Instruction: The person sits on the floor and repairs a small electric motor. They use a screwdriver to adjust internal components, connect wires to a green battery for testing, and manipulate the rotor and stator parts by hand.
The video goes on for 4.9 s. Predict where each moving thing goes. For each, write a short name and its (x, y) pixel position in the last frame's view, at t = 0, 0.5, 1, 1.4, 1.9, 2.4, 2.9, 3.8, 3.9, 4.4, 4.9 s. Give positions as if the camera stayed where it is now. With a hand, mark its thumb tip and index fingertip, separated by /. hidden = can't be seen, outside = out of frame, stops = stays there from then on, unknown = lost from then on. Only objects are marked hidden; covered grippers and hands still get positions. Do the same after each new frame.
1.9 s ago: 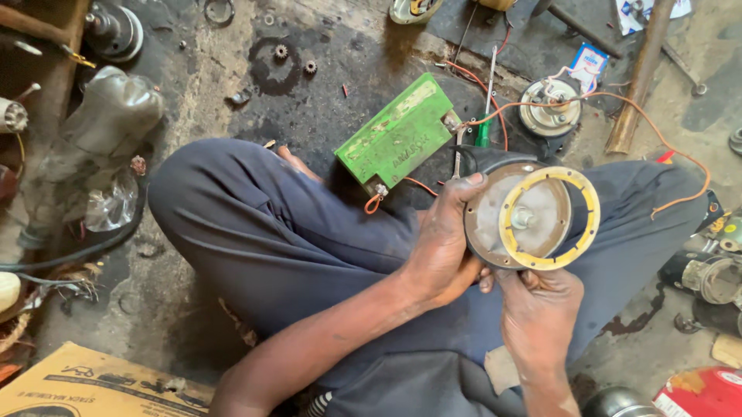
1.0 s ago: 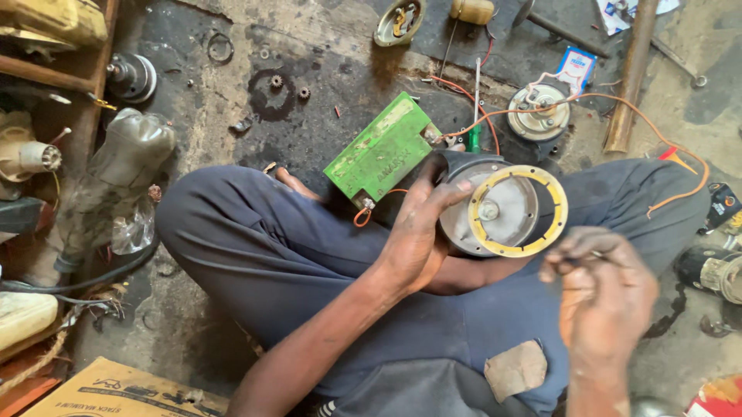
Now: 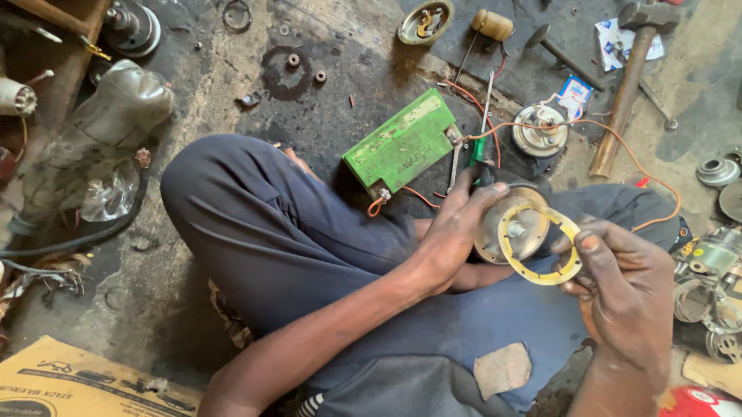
black horn housing with metal diaphragm: (510, 224) (516, 223) (522, 230) (520, 234) (519, 235) (515, 237) (505, 237) (475, 236) (475, 240) (495, 256) (505, 249)
yellow gasket ring: (540, 243) (531, 253) (524, 238) (521, 240) (521, 242) (518, 246) (508, 244) (464, 239) (461, 244) (482, 264) (501, 257)
left hand: (499, 191)/(499, 171) (510, 202)/(496, 176) (512, 202)/(514, 183) (514, 204)/(510, 181) (524, 219)/(519, 195) (524, 220)/(515, 198) (515, 214)/(503, 204) (481, 195)/(494, 203) (479, 199)/(495, 215) (501, 230)/(516, 195) (526, 239)/(517, 186)
right hand: (587, 236)/(565, 244) (548, 247)/(537, 260) (565, 240)/(550, 244) (562, 235)/(549, 241) (560, 236)/(565, 241) (556, 244)/(557, 250) (548, 241)/(555, 252) (558, 231)/(571, 214) (571, 253)/(577, 233) (545, 260)/(553, 248) (545, 241)/(534, 225)

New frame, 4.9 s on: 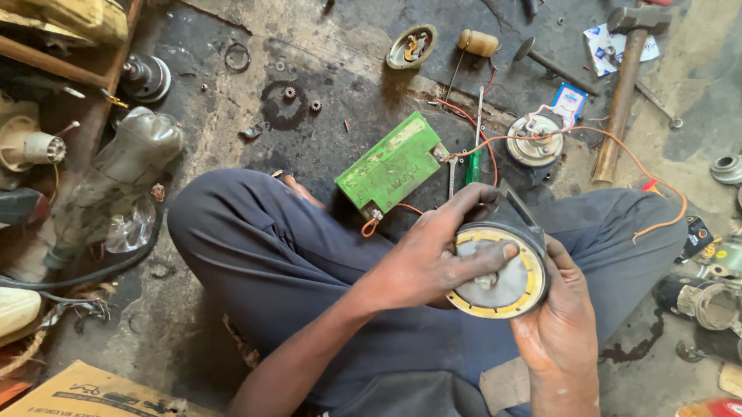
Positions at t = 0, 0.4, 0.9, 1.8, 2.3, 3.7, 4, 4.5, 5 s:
black horn housing with metal diaphragm: (499, 264) (496, 255) (498, 261) (500, 263) (501, 266) (366, 157) (363, 156) (385, 159) (420, 178)
yellow gasket ring: (495, 272) (494, 264) (497, 266) (499, 272) (501, 273) (370, 159) (366, 158) (389, 160) (421, 180)
left hand: (511, 256)/(503, 202) (511, 245)/(489, 195) (512, 248)/(490, 198) (515, 262)/(498, 216) (519, 259)/(490, 203) (349, 139)/(344, 115) (346, 138)/(342, 120) (358, 139)/(352, 127) (390, 151)/(400, 138)
right hand: (542, 253)/(530, 237) (550, 255)/(546, 234) (541, 258)/(554, 235) (535, 264)/(547, 240) (536, 265)/(551, 238) (476, 207)/(471, 196) (447, 213)/(454, 211) (470, 196)/(467, 186) (443, 222)/(445, 207)

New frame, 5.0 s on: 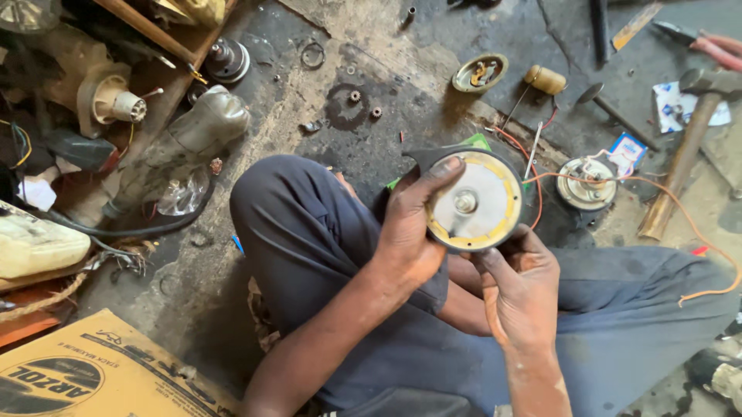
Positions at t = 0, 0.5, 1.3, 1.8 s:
black horn housing with metal diaphragm: (471, 199) (476, 196) (461, 182) (470, 190)
left hand: (449, 167)/(460, 157) (453, 165)/(459, 152) (469, 172)/(447, 143) (468, 175)/(452, 153)
right hand: (484, 247)/(489, 232) (494, 250)/(487, 227) (471, 225)/(467, 205) (475, 241)/(483, 227)

